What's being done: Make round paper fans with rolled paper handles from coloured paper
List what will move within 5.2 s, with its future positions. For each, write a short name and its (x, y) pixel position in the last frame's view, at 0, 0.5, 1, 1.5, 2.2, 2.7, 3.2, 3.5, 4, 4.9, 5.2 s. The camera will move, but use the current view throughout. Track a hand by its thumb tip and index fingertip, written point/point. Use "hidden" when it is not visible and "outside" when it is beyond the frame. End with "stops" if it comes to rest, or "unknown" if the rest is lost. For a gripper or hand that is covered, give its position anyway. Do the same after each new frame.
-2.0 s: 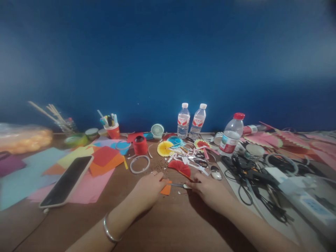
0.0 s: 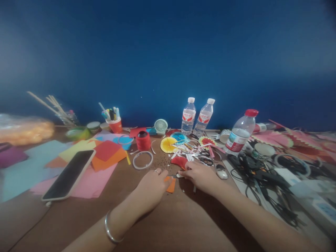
wide orange paper piece: (171, 185) (160, 179) (155, 178) (155, 177) (162, 185) (172, 185) stops
narrow orange paper strip: hidden hidden hidden hidden hidden (163, 165) (166, 167) (165, 170) (163, 175) (165, 170) (160, 167)
white utility knife: (180, 176) (175, 173) (169, 170) (166, 165) (206, 160) stops
left hand: (164, 186)/(171, 180) (165, 191)/(172, 179) (166, 193)/(171, 181) (164, 188)/(169, 182) (163, 171)/(165, 172) (164, 167)/(161, 167) (166, 169)/(164, 168) (166, 169)/(167, 168) (166, 167)/(165, 165) (163, 169)/(165, 163) (161, 165)/(162, 157)
right hand: (184, 175)/(181, 175) (180, 172)/(178, 174) (174, 171)/(171, 171) (173, 165)/(168, 164) (175, 179)/(174, 177) (175, 172)/(174, 171) (168, 166)/(167, 169) (168, 166)/(168, 170) (168, 167)/(170, 171) (166, 169)/(168, 175) (165, 175)/(162, 172)

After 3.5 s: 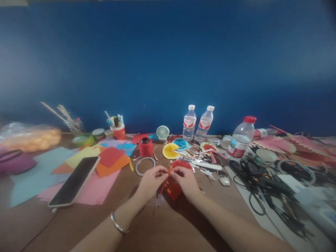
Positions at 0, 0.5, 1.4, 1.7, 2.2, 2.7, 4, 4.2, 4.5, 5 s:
narrow orange paper strip: (167, 176) (165, 181) (167, 176) (163, 173) (167, 175) (171, 183) (173, 210) (174, 211) (176, 211) (176, 211)
thin white tape roll: (145, 166) (145, 166) (145, 166) (145, 166) (145, 166) (145, 166) (146, 167) (147, 168) (157, 169) (162, 178)
left hand: (169, 175)/(169, 175) (168, 173)/(168, 171) (166, 176)/(168, 169) (163, 171)/(165, 163) (166, 175)/(168, 164) (169, 180)/(174, 167) (143, 176)/(147, 175) (146, 176)/(148, 178) (150, 183)/(152, 184) (159, 201)/(164, 193)
right hand: (171, 173)/(170, 176) (171, 173)/(172, 177) (168, 175)/(170, 181) (167, 181)/(165, 178) (168, 175)/(168, 175) (169, 173)/(172, 177) (186, 198)/(184, 201) (186, 195)/(188, 197) (177, 174)/(175, 176) (163, 189)/(162, 189)

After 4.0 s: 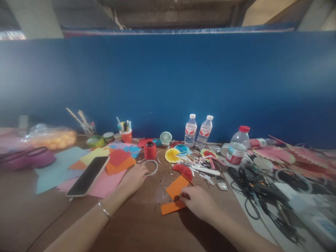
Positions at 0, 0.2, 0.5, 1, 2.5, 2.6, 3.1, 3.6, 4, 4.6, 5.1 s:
thin white tape roll: (150, 167) (151, 168) (160, 167) (165, 172) (164, 144) (165, 142) (167, 145) (165, 144) (160, 139) (148, 176) (148, 173)
strip of double-sided tape: hidden hidden hidden hidden hidden hidden hidden (172, 148) (182, 149) (168, 179) (170, 168)
left hand: (147, 175)/(150, 175) (150, 175)/(151, 177) (154, 179)/(155, 180) (161, 193)/(166, 186) (168, 146)/(166, 151) (166, 146)/(165, 150) (166, 150)/(165, 154) (165, 147)/(162, 152) (155, 136)/(152, 144) (156, 172)/(159, 172) (159, 170)/(158, 166)
right hand: (184, 197)/(183, 200) (184, 194)/(187, 196) (177, 172)/(175, 174) (164, 180)/(164, 180) (198, 134)/(207, 121) (200, 134)/(207, 120) (178, 151)/(174, 135) (175, 147)/(174, 145) (180, 145)/(177, 148) (176, 177)/(174, 180) (188, 162)/(185, 158)

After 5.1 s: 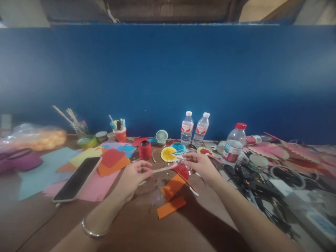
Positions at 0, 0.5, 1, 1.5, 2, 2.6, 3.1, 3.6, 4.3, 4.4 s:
narrow orange paper strip: (172, 207) (172, 207) (172, 207) (172, 206) (171, 142) (172, 140) (175, 144) stops
strip of double-sided tape: (165, 169) (161, 174) (160, 170) (167, 168) (167, 151) (164, 149) (172, 141) stops
left hand: (154, 171)/(152, 166) (154, 170)/(158, 166) (145, 174)/(143, 165) (159, 211)/(162, 210) (167, 143)/(167, 138) (167, 139)/(167, 137) (175, 143)/(179, 141) (174, 144)/(178, 141) (172, 141)/(174, 140) (172, 141)/(174, 141)
right hand: (184, 162)/(181, 157) (166, 174)/(163, 174) (165, 169)/(163, 173) (168, 167)/(167, 160) (171, 152)/(171, 154) (169, 150)/(173, 157) (176, 141)/(179, 149) stops

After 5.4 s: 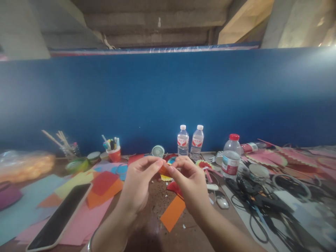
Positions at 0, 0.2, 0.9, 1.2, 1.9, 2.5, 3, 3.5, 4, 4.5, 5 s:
narrow orange paper strip: (165, 169) (165, 167) (164, 169) (164, 169) (163, 165) (162, 166) (158, 165) stops
strip of double-sided tape: (165, 162) (165, 161) (164, 162) (164, 162) (164, 162) (163, 162) (158, 160) stops
left hand: (162, 162)/(165, 163) (161, 161)/(164, 160) (161, 159)/(164, 165) (160, 159)/(163, 163) (158, 158)/(161, 162) (157, 158)/(160, 161) (151, 155)/(152, 159) (145, 152)/(147, 154) (143, 153)/(146, 156) (143, 154)/(146, 156) (141, 155)/(146, 158)
right hand: (169, 165)/(170, 171) (169, 165)/(168, 172) (168, 165)/(169, 171) (168, 165)/(168, 170) (170, 167)/(172, 173) (169, 166)/(170, 171) (167, 167)/(167, 164) (170, 167)/(170, 171) (171, 166)/(171, 166) (173, 165)/(181, 160) (174, 165)/(181, 160)

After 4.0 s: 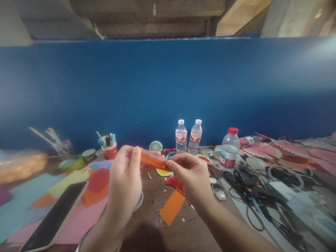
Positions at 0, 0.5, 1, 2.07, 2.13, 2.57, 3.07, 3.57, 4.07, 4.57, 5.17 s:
narrow orange paper strip: (154, 161) (154, 162) (154, 162) (151, 162) (151, 162) (154, 165) (148, 160) (153, 154) (170, 177) stops
strip of double-sided tape: (154, 156) (155, 157) (155, 157) (152, 157) (153, 157) (155, 160) (148, 155) (153, 151) (164, 159) stops
left hand: (139, 149)/(142, 152) (139, 151)/(142, 153) (137, 151)/(143, 154) (137, 148)/(141, 152) (139, 149)/(142, 152) (143, 150)/(147, 155) (130, 145)/(134, 149) (142, 147)/(137, 144) (164, 160)/(157, 154) stops
right hand: (169, 162)/(169, 162) (172, 161)/(180, 156) (173, 161)/(180, 156) (166, 166)/(166, 161) (164, 167)/(164, 163) (167, 165)/(165, 172) (168, 162)/(164, 164) (168, 159)/(166, 153) (170, 159)/(167, 163) stops

